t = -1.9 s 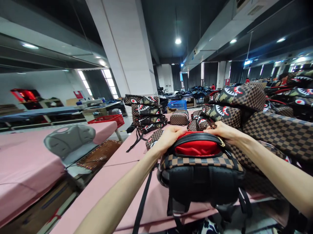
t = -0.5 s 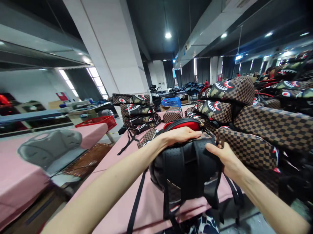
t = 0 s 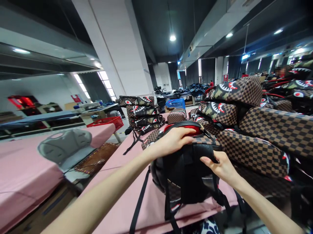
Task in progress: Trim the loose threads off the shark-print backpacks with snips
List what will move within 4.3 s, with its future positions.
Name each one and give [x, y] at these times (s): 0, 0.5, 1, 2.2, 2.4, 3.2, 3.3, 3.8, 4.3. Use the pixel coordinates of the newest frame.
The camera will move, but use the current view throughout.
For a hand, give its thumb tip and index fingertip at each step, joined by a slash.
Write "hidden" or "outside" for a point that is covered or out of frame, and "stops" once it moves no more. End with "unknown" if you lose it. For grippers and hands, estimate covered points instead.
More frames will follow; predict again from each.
checkered and camo shark-print backpack: [185, 166] [185, 166] [187, 171] [192, 169] [193, 172] [188, 169] [189, 168] [188, 167] [186, 167]
small black thread snips: [219, 146] [222, 145] [224, 144] [233, 157] [233, 156] [205, 150] [196, 150] hidden hidden
left hand: [194, 140]/[194, 142] [170, 157]/[172, 165] [169, 174]/[171, 178] [190, 177]/[193, 176] [190, 176]/[192, 177] [178, 171]/[182, 168] [180, 168]/[187, 162] [180, 165]/[187, 153] [179, 167]/[186, 157]
right hand: [201, 157]/[206, 163] [200, 161]/[208, 169] [212, 143]/[215, 150] [218, 155]/[227, 160] [214, 156]/[220, 160] [211, 150]/[206, 144] [207, 148]/[200, 145] [194, 147]/[186, 146] [190, 144]/[185, 145]

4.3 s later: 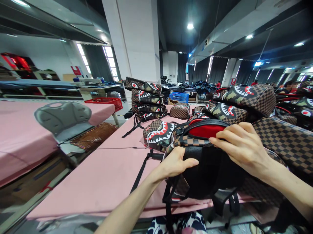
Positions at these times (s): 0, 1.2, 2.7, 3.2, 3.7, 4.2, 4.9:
checkered and camo shark-print backpack: [205, 164] [206, 166] [211, 168] [208, 169] stops
left hand: [199, 162]/[205, 153] [201, 164]/[201, 164] [203, 168]/[204, 169] [199, 167]/[205, 161] [201, 167]/[208, 154] [201, 168]/[206, 163] [204, 171]/[210, 162]
right hand: [221, 142]/[212, 142] [222, 146]/[214, 145] [215, 156]/[213, 158] [231, 169]/[233, 168] [229, 153]/[223, 152] [229, 158]/[219, 156] [236, 161]/[219, 157]

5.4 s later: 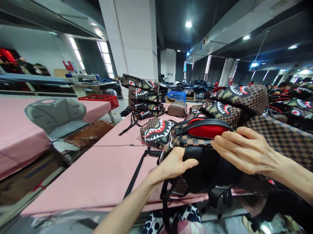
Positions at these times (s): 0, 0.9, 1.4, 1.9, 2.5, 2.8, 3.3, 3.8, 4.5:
checkered and camo shark-print backpack: [203, 161] [204, 161] [204, 158] [204, 157] [204, 158] [205, 161] [212, 171] [217, 180] [219, 218]
small black thread snips: hidden [217, 154] [249, 159] [227, 184] [228, 185] [229, 188] [265, 166] [276, 173] outside
left hand: [197, 162]/[203, 153] [199, 163]/[202, 159] [196, 156]/[194, 157] [189, 155]/[186, 155] [190, 156]/[187, 154] [190, 158]/[187, 158] [242, 186]/[235, 189] [252, 200]/[251, 200] [201, 182]/[204, 167]
right hand: [225, 150]/[210, 148] [218, 151]/[216, 138] [240, 159]/[238, 160] [220, 170]/[219, 176] [222, 173]/[219, 178] [222, 173]/[219, 178] [249, 162]/[244, 157] [261, 166]/[255, 161] [264, 173]/[251, 174]

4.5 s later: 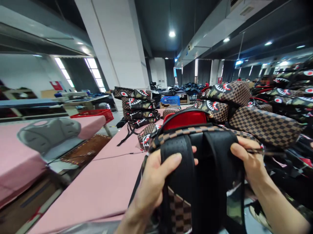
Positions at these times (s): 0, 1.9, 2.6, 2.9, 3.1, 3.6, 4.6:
checkered and camo shark-print backpack: [198, 179] [188, 194] [190, 192] [189, 192] [189, 192] [187, 191] [194, 191]
small black thread snips: [257, 151] hidden [229, 204] [229, 204] [230, 203] [231, 207] [233, 215]
left hand: [181, 154]/[187, 148] [172, 185]/[181, 190] [175, 231]/[180, 209] [175, 233]/[180, 209] [174, 232]/[182, 207] [174, 217]/[173, 203] [220, 203]/[216, 206]

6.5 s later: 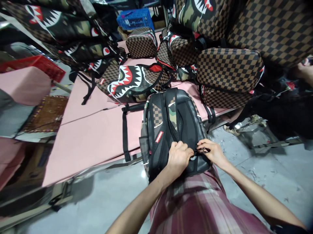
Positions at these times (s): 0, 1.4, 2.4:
small black thread snips: [204, 150] [213, 140] [201, 144]
left hand: [193, 153]/[192, 155] [183, 149]/[184, 152] [185, 152]/[188, 153]
right hand: [201, 150]/[197, 150] [206, 142]/[206, 140] [200, 144]/[200, 142]

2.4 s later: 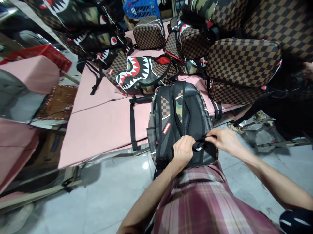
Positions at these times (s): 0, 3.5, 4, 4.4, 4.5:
checkered and camo shark-print backpack: [183, 127] [190, 111] [190, 112] [191, 117] [191, 118]
small black thread snips: [210, 136] hidden [222, 91] [226, 91] [227, 91]
left hand: [194, 143]/[197, 145] [199, 71]/[193, 73] [210, 93]/[208, 102] [218, 101]/[215, 107] [217, 102]/[214, 107]
right hand: [209, 137]/[209, 135] [212, 94]/[209, 96] [214, 90]/[210, 94] unknown

